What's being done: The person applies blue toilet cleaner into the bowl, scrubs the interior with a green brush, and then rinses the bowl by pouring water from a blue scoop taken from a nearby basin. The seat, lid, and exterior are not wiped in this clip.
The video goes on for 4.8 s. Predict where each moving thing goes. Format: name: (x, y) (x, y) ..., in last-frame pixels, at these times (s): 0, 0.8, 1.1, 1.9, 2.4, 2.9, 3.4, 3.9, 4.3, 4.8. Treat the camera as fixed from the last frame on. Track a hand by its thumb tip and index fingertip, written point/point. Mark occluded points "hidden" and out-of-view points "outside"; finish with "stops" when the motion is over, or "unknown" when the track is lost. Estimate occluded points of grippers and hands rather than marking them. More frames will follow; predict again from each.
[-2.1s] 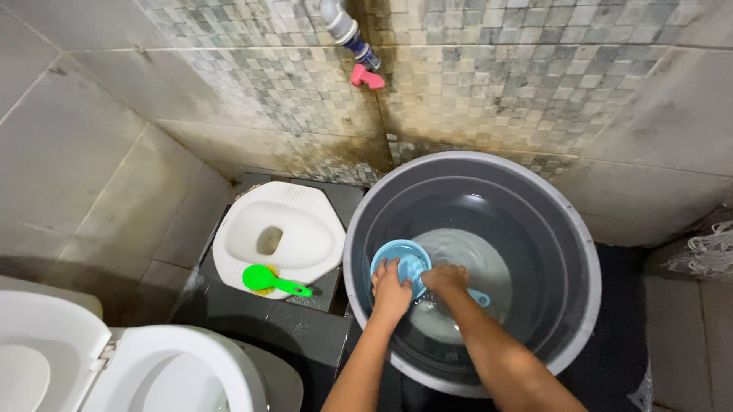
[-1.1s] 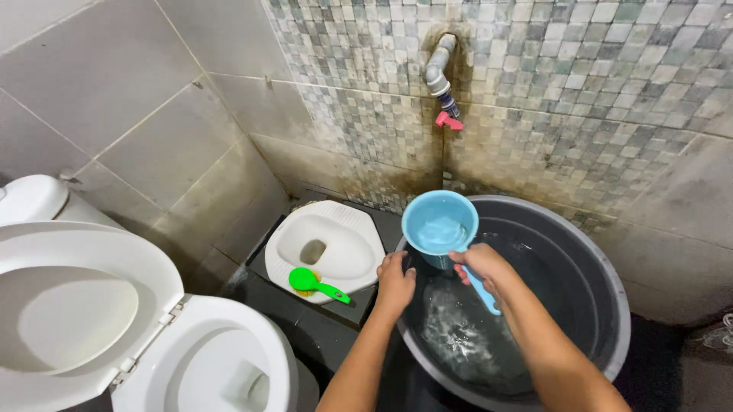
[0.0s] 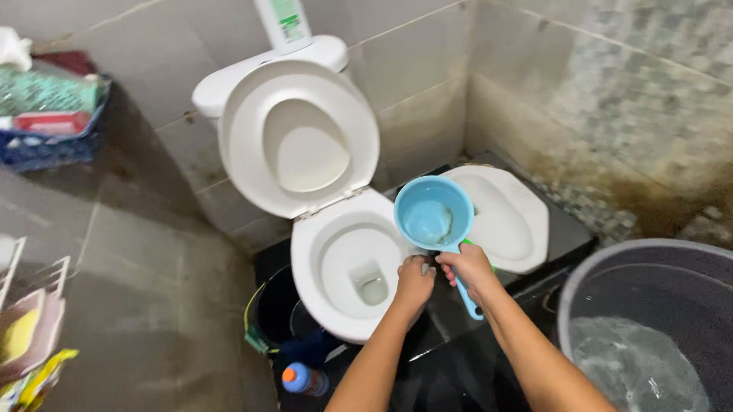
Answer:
light blue plastic water scoop: (436, 219) (342, 245) (340, 247) (336, 229) (355, 262) (363, 253) (373, 237) (352, 231) (346, 247) (383, 214)
left hand: (433, 268)/(428, 259) (351, 290)/(334, 274) (342, 293)/(320, 275) (337, 303)/(313, 268) (336, 303)/(311, 268) (335, 306)/(311, 269) (336, 306)/(311, 269) (339, 306)/(312, 268) stops
right hand: (438, 257)/(445, 258) (355, 274)/(364, 275) (352, 279)/(363, 270) (348, 254)/(356, 249) (370, 262)/(376, 261) (375, 241)/(381, 246) (392, 230)/(399, 237) (370, 246)/(374, 242) (374, 257)/(370, 250) (414, 232)/(409, 229)

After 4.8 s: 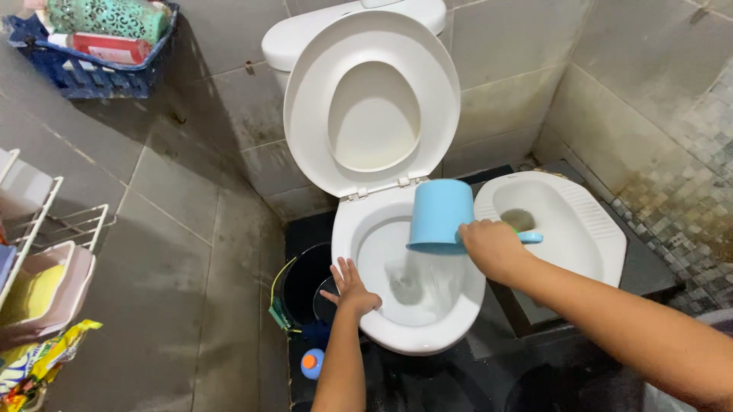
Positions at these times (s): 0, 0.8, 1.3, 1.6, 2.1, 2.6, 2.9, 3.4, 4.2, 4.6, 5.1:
light blue plastic water scoop: (443, 217) (464, 207) (629, 225) outside outside outside outside outside (684, 281) (555, 249) (461, 235)
left hand: (376, 308)/(346, 260) (442, 292)/(409, 244) (546, 310)/(526, 244) (613, 342)/(602, 270) (680, 402)/(683, 335) outside/(691, 357) outside/(690, 358) (679, 404)/(683, 339) (627, 323)/(588, 271) (527, 290)/(490, 255) (449, 285)/(421, 264)
right hand: (477, 245)/(472, 239) (526, 244)/(516, 230) (706, 289)/(700, 268) outside outside outside outside outside (682, 337)/(691, 344) (557, 300)/(564, 305) (459, 280)/(464, 286)

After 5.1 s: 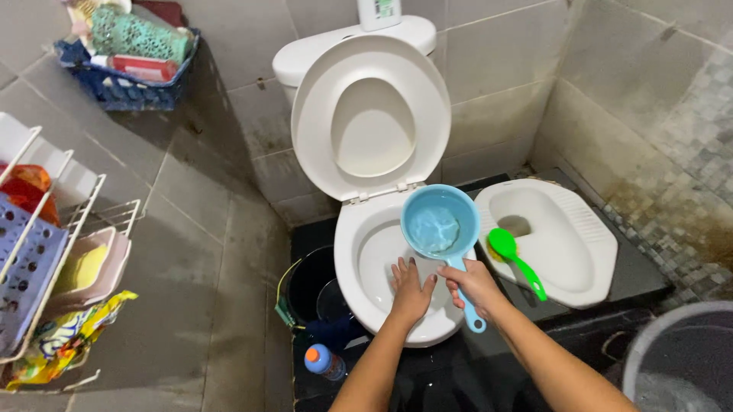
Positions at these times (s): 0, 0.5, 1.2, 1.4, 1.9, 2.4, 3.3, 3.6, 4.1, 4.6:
light blue plastic water scoop: (442, 228) (396, 225) (372, 235) (372, 231) (379, 247) (414, 266) (496, 231) (500, 224) (498, 213) (473, 192)
left hand: (435, 278)/(410, 259) (393, 287)/(371, 267) (375, 292)/(336, 267) (376, 296)/(332, 273) (374, 297)/(359, 280) (417, 326)/(410, 301) (470, 320)/(460, 284) (460, 306)/(454, 278) (375, 287)/(352, 263) (369, 293)/(344, 270)
right hand: (440, 269)/(445, 275) (387, 264)/(392, 271) (374, 269)/(383, 272) (373, 266)/(384, 266) (390, 280)/(405, 284) (434, 305)/(447, 297) (503, 270)/(517, 263) (504, 262)/(502, 268) (483, 246)/(484, 251) (459, 214)/(458, 218)

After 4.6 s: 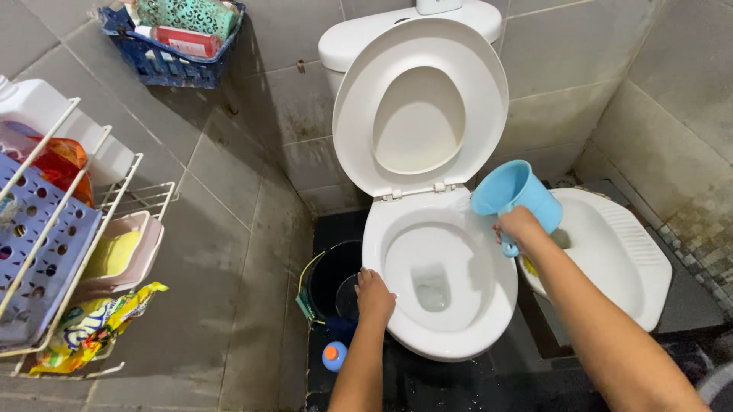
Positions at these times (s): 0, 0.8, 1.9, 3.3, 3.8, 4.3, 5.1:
light blue plastic water scoop: (515, 199) (509, 203) (490, 205) outside outside outside outside
left hand: (394, 295)/(369, 269) (395, 302)/(370, 272) (408, 292)/(405, 286) (668, 361)/(673, 353) (712, 411)/(727, 403) outside/(727, 410) outside/(732, 398)
right hand: (498, 221)/(495, 226) (475, 241)/(485, 242) (491, 264)/(494, 250) outside outside outside outside

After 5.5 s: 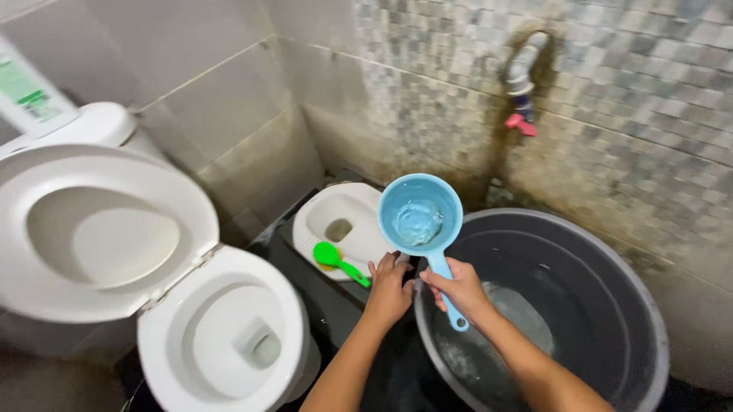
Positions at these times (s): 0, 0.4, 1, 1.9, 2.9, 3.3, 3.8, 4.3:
light blue plastic water scoop: (421, 220) (324, 228) (233, 289) (181, 335) (299, 263) (291, 243) (294, 242) (253, 233)
left hand: (413, 285)/(410, 268) (343, 298)/(342, 277) (274, 349)/(275, 347) (235, 391)/(204, 385) (304, 339)/(299, 325) (304, 330)/(298, 314) (242, 364)/(212, 354) (230, 384)/(187, 384)
right hand: (424, 273)/(430, 277) (328, 285)/(337, 288) (250, 336)/(256, 339) (216, 374)/(226, 366) (333, 299)/(343, 292) (317, 279)/(333, 275) (310, 276)/(317, 270) (264, 273)/(272, 267)

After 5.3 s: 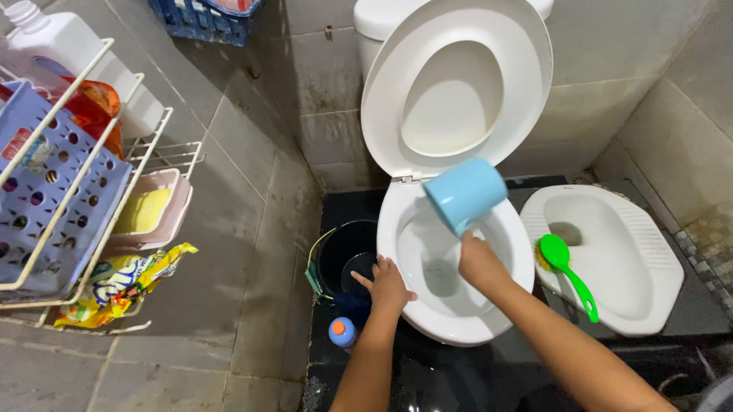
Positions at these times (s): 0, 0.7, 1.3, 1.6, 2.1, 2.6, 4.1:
light blue plastic water scoop: (465, 196) (520, 196) (628, 221) (723, 259) outside outside outside
left hand: (415, 299)/(385, 261) (413, 295)/(392, 262) (475, 277)/(469, 251) (553, 294)/(556, 265) (687, 379)/(710, 351) outside/(732, 397) (625, 363)/(632, 331)
right hand: (470, 253)/(467, 242) (515, 260)/(522, 250) (604, 291)/(613, 273) (673, 330)/(687, 313) outside outside (716, 388)/(723, 402)

